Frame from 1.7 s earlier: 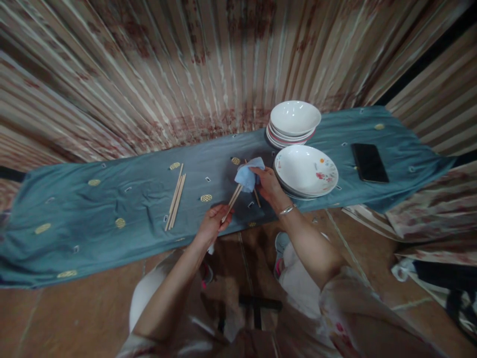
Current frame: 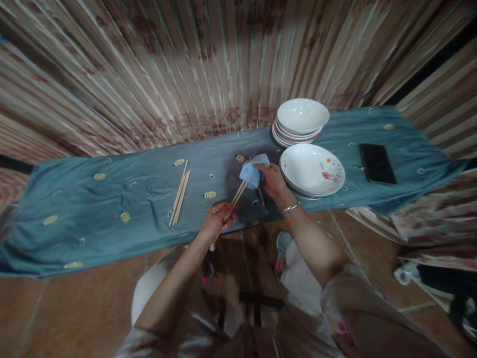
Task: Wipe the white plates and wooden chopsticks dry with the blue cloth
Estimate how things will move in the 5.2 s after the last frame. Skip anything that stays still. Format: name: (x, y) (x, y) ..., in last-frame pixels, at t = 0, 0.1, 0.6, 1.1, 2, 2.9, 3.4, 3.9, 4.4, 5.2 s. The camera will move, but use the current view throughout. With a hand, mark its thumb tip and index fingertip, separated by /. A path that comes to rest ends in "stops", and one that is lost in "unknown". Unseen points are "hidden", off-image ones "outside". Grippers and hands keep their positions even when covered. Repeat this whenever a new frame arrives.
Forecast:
blue cloth: (253, 171) (252, 171) (248, 176) (235, 190) (237, 206) (240, 196) (242, 190) (240, 193) (238, 200) (248, 181)
pair of wooden chopsticks: (239, 192) (239, 192) (238, 191) (235, 178) (230, 192) (228, 204) (217, 182) (234, 193) (238, 202) (243, 201)
left hand: (236, 204)/(237, 210) (236, 205)/(236, 210) (235, 201)/(237, 209) (233, 198)/(231, 208) (219, 192)/(217, 177) (215, 198)/(219, 195) (227, 197)/(229, 201) (241, 206)/(245, 213) (243, 208)/(248, 219) (247, 211)/(243, 214)
right hand: (251, 163)/(253, 165) (251, 164)/(254, 164) (246, 168)/(251, 171) (231, 185)/(235, 186) (230, 204)/(232, 204) unknown

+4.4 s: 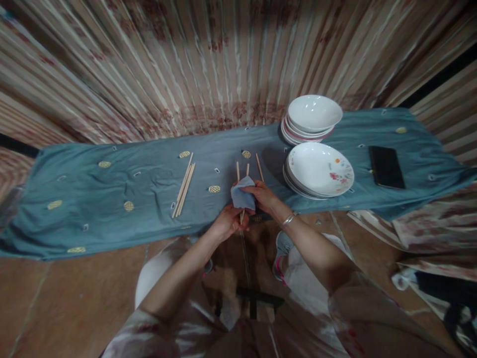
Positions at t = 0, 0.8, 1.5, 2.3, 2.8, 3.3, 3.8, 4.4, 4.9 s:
blue cloth: (243, 195) (254, 177) (240, 191) (256, 176) (253, 178) (239, 192) (249, 182) (255, 172) (259, 169)
pair of wooden chopsticks: (243, 197) (248, 196) (243, 184) (249, 195) (247, 193) (242, 183) (247, 191) (241, 194) (233, 187)
left hand: (247, 204)/(252, 215) (252, 207)/(247, 209) (244, 199)/(239, 208) (250, 203)/(251, 208) (248, 201)/(249, 208) (243, 200)/(238, 212) (248, 201)/(249, 211) (238, 209)/(236, 217) (226, 204)/(224, 213)
right hand: (240, 189)/(237, 186) (252, 169)/(254, 166) (239, 185)/(238, 182) (255, 168)/(256, 168) (252, 170)/(255, 171) (239, 185)/(238, 183) (247, 174)/(248, 174) (254, 162)/(257, 162) (260, 158)/(259, 158)

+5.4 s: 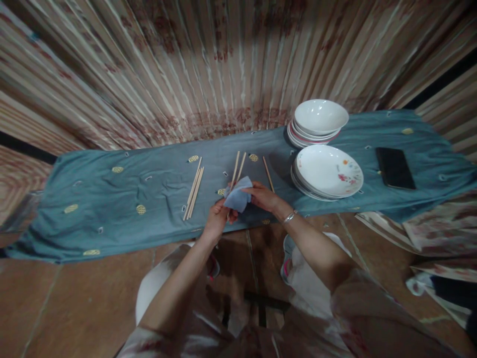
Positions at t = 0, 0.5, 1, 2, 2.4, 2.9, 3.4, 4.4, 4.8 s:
blue cloth: (238, 195) (242, 195) (252, 186) (254, 176) (269, 169) (269, 183) (271, 183) (247, 191) (234, 195)
pair of wooden chopsticks: (235, 181) (244, 180) (250, 181) (254, 202) (262, 204) (263, 183) (269, 178) stops
left hand: (235, 200)/(234, 209) (240, 201)/(242, 207) (236, 188)/(240, 197) (258, 206)/(255, 208) (265, 215)/(259, 220) (268, 193)/(263, 195) (269, 187)/(268, 183) (229, 188)/(232, 185) (196, 194)/(197, 188)
right hand: (239, 189)/(237, 187) (241, 192)/(237, 189) (257, 190)/(243, 180) (261, 183)/(245, 176) (276, 174)/(263, 158) (273, 188)/(263, 178) (271, 183)/(263, 178) (248, 192)/(238, 185) (236, 195)/(225, 191)

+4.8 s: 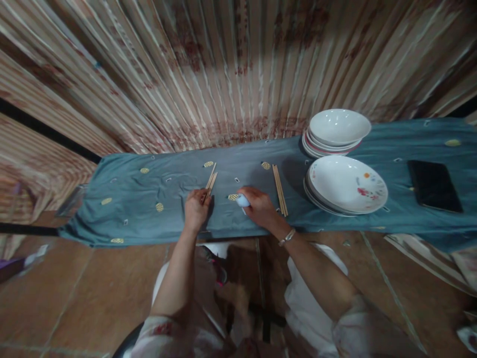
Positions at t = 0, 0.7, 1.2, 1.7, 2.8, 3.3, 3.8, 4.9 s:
blue cloth: (243, 201) (239, 201) (242, 194) (253, 183) (246, 194) (248, 192) (249, 190) (252, 187)
pair of wooden chopsticks: (206, 196) (209, 196) (221, 198) (219, 177) (243, 192) (245, 194) (246, 194) (249, 199)
left hand: (209, 197)/(210, 192) (209, 203)/(210, 196) (217, 204)/(221, 201) (219, 189)/(219, 189) (247, 195)/(245, 200) (249, 199)/(245, 204) (251, 200)/(249, 204) (253, 200)/(254, 207)
right hand: (245, 201)/(235, 196) (241, 200)/(233, 196) (246, 195)/(240, 185) (258, 175)/(251, 181) (243, 190)/(239, 189) (246, 187)/(242, 186) (250, 190)/(247, 188) (251, 186)/(252, 184)

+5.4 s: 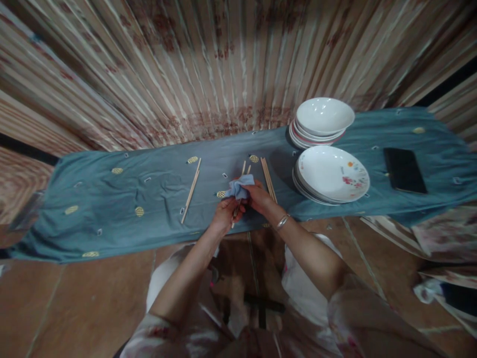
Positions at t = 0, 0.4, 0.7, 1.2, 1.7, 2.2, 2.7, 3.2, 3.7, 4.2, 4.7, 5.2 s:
blue cloth: (241, 187) (249, 177) (249, 177) (251, 175) (253, 174) (243, 183) (243, 188) (258, 172) (253, 176) (242, 189) (247, 181) (257, 170)
left hand: (244, 196)/(244, 204) (248, 199)/(250, 207) (249, 200)/(246, 204) (248, 199)/(244, 206) (248, 202)/(247, 207) (243, 200)/(243, 206) (246, 199)/(246, 205) (249, 203)/(250, 211) (246, 201)/(248, 209) (243, 198)/(245, 204) (247, 201)/(247, 208) (247, 204)/(249, 214)
right hand: (238, 184)/(237, 182) (247, 173)/(246, 171) (248, 172)/(247, 170) (249, 171)/(248, 170) (251, 169)/(250, 167) (242, 180)/(242, 180) (243, 186)/(243, 185) (256, 167)/(257, 169) (251, 173)/(251, 174) (239, 184)/(241, 187) (246, 178)/(246, 178) (258, 166)/(257, 165)

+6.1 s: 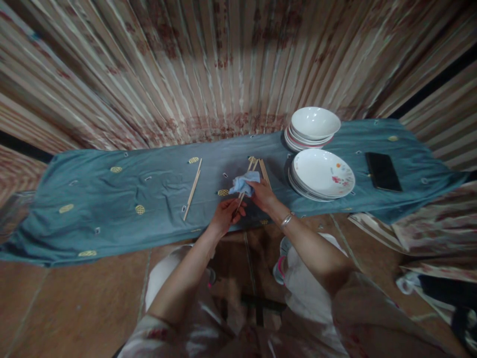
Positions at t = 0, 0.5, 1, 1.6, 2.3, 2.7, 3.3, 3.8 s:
blue cloth: (244, 183) (241, 187) (242, 186) (244, 185) (246, 182) (253, 175) (259, 168) (246, 182)
left hand: (245, 196)/(245, 206) (243, 196)/(244, 203) (246, 198)/(245, 203) (245, 198)/(246, 204) (248, 201)/(247, 207) (250, 203)/(248, 211) (249, 206)/(248, 213) (247, 199)/(246, 207)

